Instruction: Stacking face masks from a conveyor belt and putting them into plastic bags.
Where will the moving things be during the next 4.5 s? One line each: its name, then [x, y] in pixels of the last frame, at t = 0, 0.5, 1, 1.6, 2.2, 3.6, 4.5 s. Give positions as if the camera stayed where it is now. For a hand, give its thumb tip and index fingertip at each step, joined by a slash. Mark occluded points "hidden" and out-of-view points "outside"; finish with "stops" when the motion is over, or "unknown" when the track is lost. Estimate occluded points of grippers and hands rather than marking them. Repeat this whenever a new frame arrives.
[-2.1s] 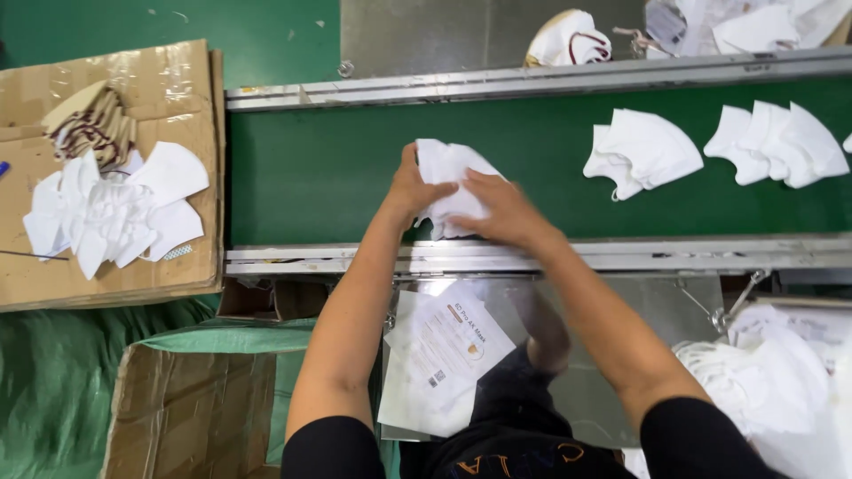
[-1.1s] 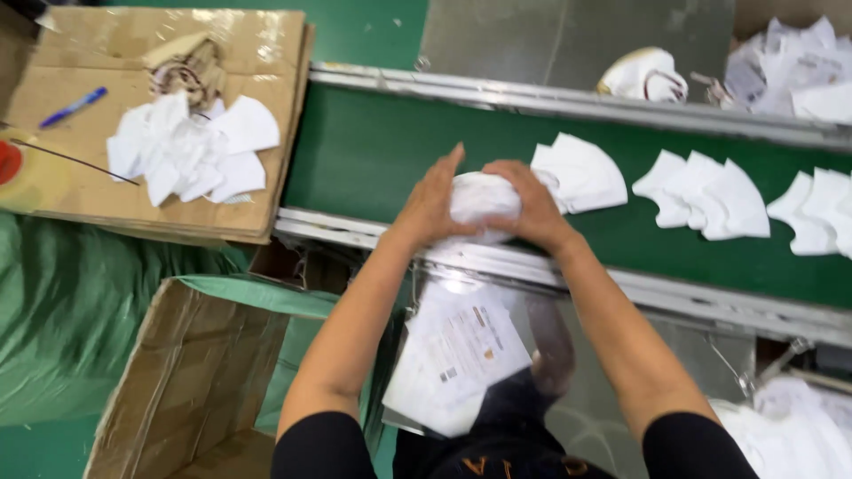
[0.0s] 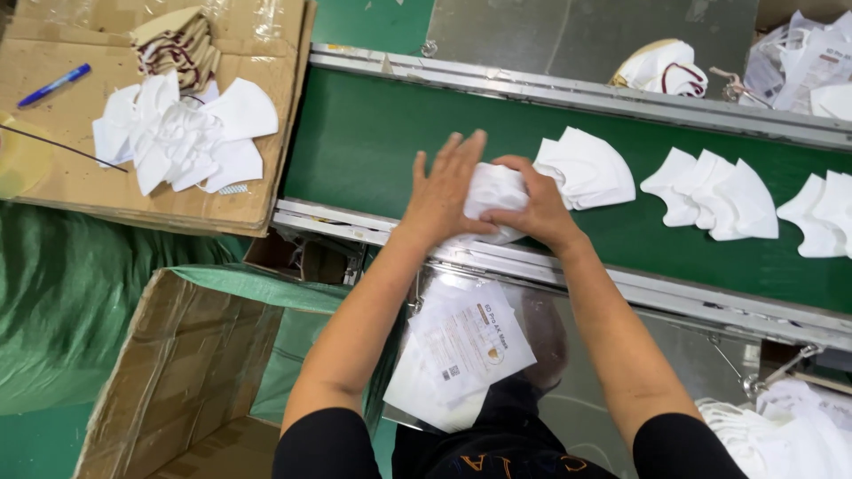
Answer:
stack of white face masks: [495, 200] [503, 198] [596, 355] [561, 403] [598, 367] [665, 394] [665, 394]
stack of white face masks: [586, 169] [586, 169] [586, 169] [586, 169] [586, 169] [545, 168] [559, 197]
left hand: [493, 235]/[477, 137] [480, 225]/[479, 171] [443, 261]/[427, 218] [544, 391]/[561, 339] [495, 303]/[481, 295] [506, 155]/[482, 138] [525, 164]/[517, 173]
right hand: [485, 220]/[497, 166] [467, 224]/[495, 168] [563, 290]/[560, 270] [540, 409]/[570, 346] [608, 364]/[608, 327] [519, 193]/[548, 158] [633, 184]/[652, 164]

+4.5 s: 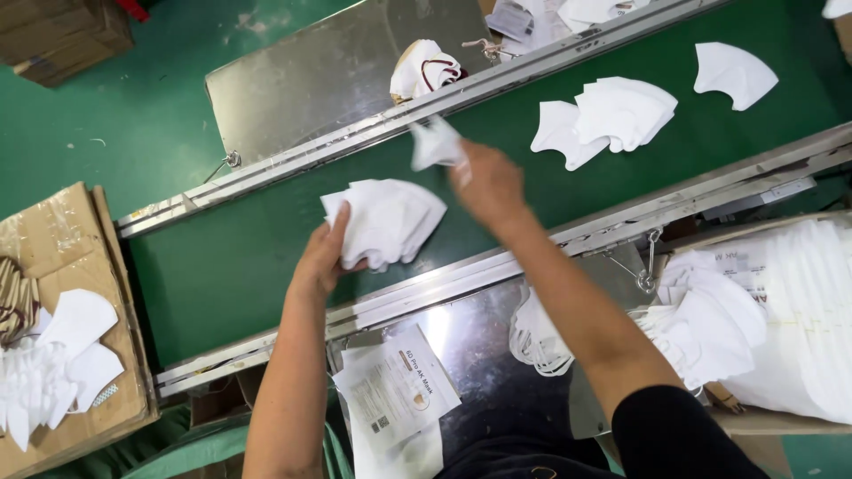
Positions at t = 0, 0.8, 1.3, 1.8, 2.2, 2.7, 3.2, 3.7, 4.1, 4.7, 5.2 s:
stack of white face masks: [386, 222] [415, 231] [492, 173] [442, 226] [441, 241] [442, 262] [466, 325] [470, 315] [475, 395] [463, 336] [467, 330]
printed plastic mask bag: [402, 390] [402, 390] [402, 390] [402, 390] [402, 390] [402, 390] [455, 377] [473, 406] [446, 400] [431, 400] [427, 403]
left hand: [350, 210]/[358, 216] [441, 232]/[400, 192] [365, 240]/[343, 222] [443, 256]/[408, 170] [448, 255]/[434, 200] [402, 326]/[380, 318] [456, 346]/[441, 328] [462, 385]/[448, 376] [449, 377]/[441, 371] [467, 383]/[466, 378] [466, 392]/[464, 385]
right hand: [446, 172]/[455, 144] [415, 251]/[403, 177] [460, 176]/[459, 166] [440, 227]/[446, 204] [438, 264]/[448, 203] [461, 252]/[456, 224] [468, 337]/[466, 299] [478, 344]/[466, 302] [509, 389]/[457, 338] [468, 344]/[434, 299] [486, 352]/[454, 297]

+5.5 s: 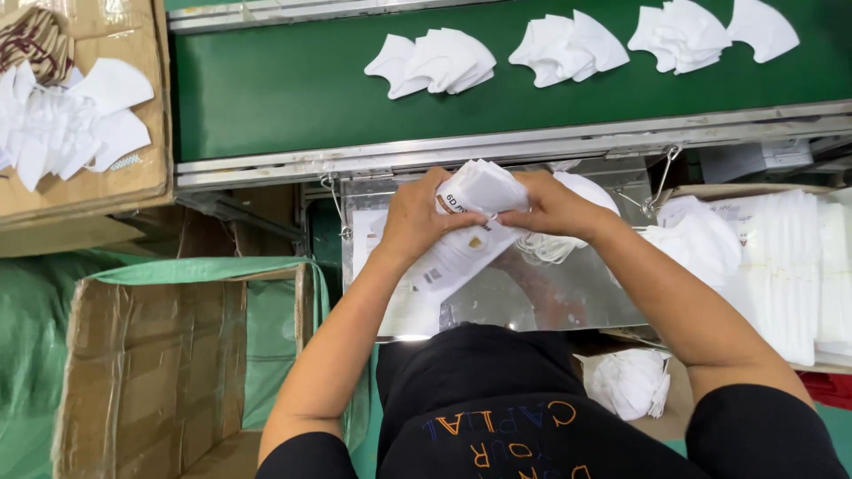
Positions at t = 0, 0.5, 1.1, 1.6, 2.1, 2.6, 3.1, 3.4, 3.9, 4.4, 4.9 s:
stack of white face masks: [479, 200] [493, 224] [480, 232] [467, 242] [490, 233] stops
stack of white face masks: [431, 63] [431, 63] [431, 63] [431, 63] [402, 66] [359, 48] [443, 46] [497, 72] [529, 40] [528, 43] [521, 10]
printed plastic mask bag: [459, 239] [482, 248] [481, 237] [467, 244] [490, 233] stops
left hand: [482, 225]/[453, 188] [509, 232]/[486, 198] [468, 213]/[465, 207] [443, 194]/[442, 190] [370, 89]/[343, 80] [355, 89]/[328, 57] [421, 74]/[426, 103] [466, 98]/[459, 89] [490, 83]/[483, 68] [490, 65]/[480, 69] [490, 118]/[487, 37]
right hand: [502, 226]/[488, 199] [523, 238]/[512, 231] [476, 222]/[483, 206] [511, 244]/[516, 245] [573, 86]/[606, 52] [458, 99]/[477, 64] [428, 144]/[435, 89] [573, 91]/[608, 61] [665, 54]/[709, 11] [605, 46]/[611, 46] [479, 111]/[507, 23]

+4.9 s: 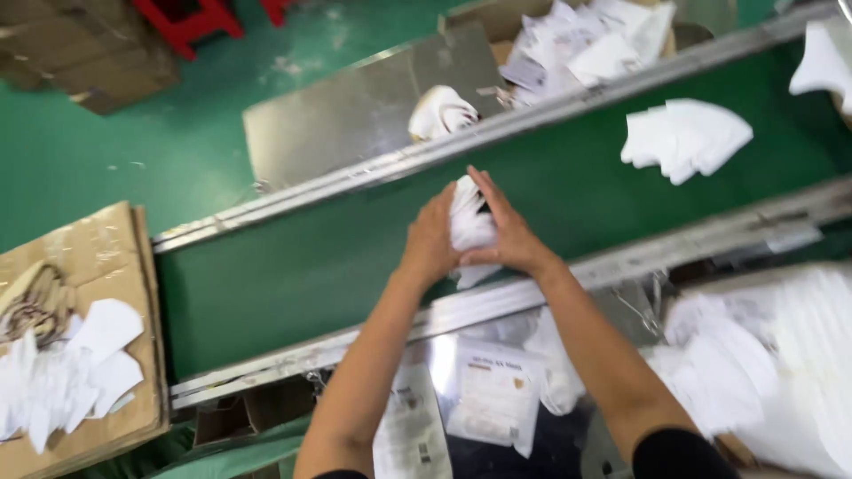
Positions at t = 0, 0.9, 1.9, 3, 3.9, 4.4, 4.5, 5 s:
stack of white face masks: [470, 224] [431, 250] [473, 245] [464, 283] [428, 351] [487, 343] [487, 324] [453, 323]
printed plastic mask bag: [409, 419] [409, 419] [409, 419] [392, 415] [443, 412] [416, 387] [424, 398] [416, 372]
left hand: [474, 255]/[453, 187] [436, 267]/[423, 218] [456, 280]/[420, 200] [364, 349]/[362, 344] [415, 393]/[417, 383] [433, 381]/[434, 376] [450, 394]/[457, 383] [462, 382]/[463, 372]
right hand: [460, 259]/[469, 170] [420, 263]/[430, 211] [455, 246]/[459, 222] [482, 278]/[474, 258] [435, 371]/[418, 328] [493, 333]/[467, 303] [489, 317]/[471, 293] [472, 345]/[438, 297]

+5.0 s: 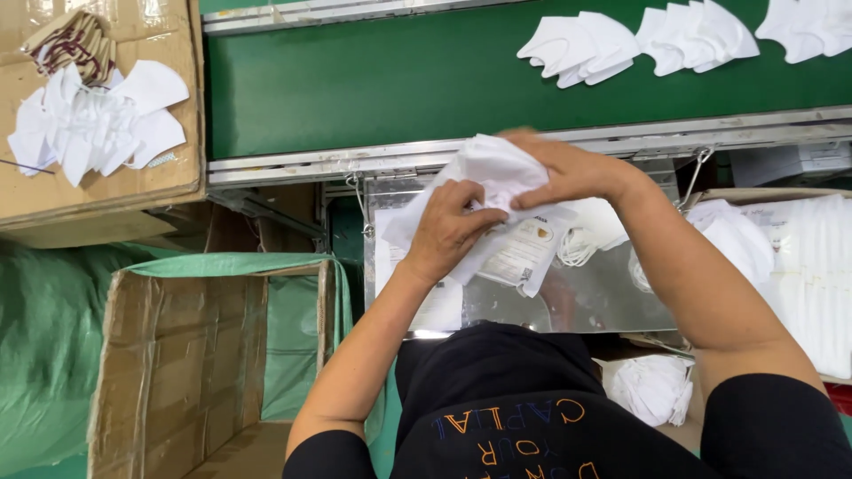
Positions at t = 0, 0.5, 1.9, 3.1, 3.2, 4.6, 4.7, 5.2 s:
stack of white face masks: [499, 176] [488, 215] [474, 250] [503, 241] stops
stack of white face masks: [579, 48] [579, 48] [579, 48] [453, 43] [433, 41] [539, 59] [541, 55] [548, 31]
printed plastic mask bag: [453, 220] [468, 251] [475, 252] [502, 241] stops
left hand: [497, 229]/[503, 216] [495, 229]/[472, 195] [466, 212]/[462, 210] [403, 64]/[413, 89] [404, 54]/[420, 83] [507, 91]/[497, 85] [512, 78]/[500, 80] [522, 123]/[516, 59]
right hand: [511, 201]/[492, 146] [521, 237]/[506, 218] [496, 251]/[492, 241] [441, 104]/[444, 63] [428, 97]/[430, 80] [623, 83]/[650, 44] [602, 67]/[612, 46] [512, 115]/[555, 32]

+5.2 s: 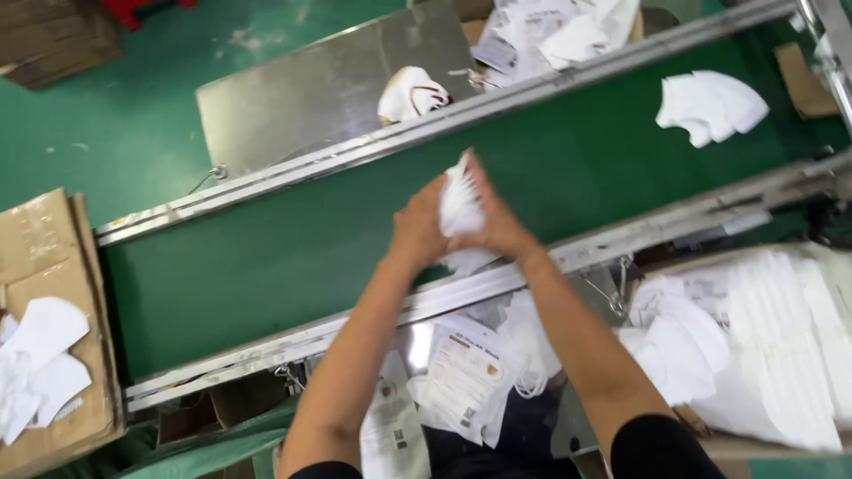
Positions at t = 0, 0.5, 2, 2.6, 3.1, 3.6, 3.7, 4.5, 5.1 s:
stack of white face masks: [462, 210] [438, 230] [418, 269] [396, 281] [437, 311] [435, 403] [442, 395] outside [417, 387]
printed plastic mask bag: [397, 423] [397, 423] [397, 423] [397, 423] [389, 422] [439, 469] [440, 460] [400, 426] [437, 412]
left hand: [464, 241]/[442, 182] [451, 244]/[437, 187] [440, 272]/[432, 225] [417, 281]/[398, 239] [363, 373]/[358, 367] [430, 392]/[419, 389] [425, 391]/[416, 386] [401, 388]/[394, 372] [451, 385]/[448, 377]
right hand: [450, 249]/[475, 157] [439, 248]/[436, 182] [437, 262]/[431, 229] [419, 278]/[416, 240] [445, 285]/[455, 247] [422, 384]/[411, 331] [429, 380]/[417, 330] [454, 363]/[433, 337] [448, 323]/[425, 293]

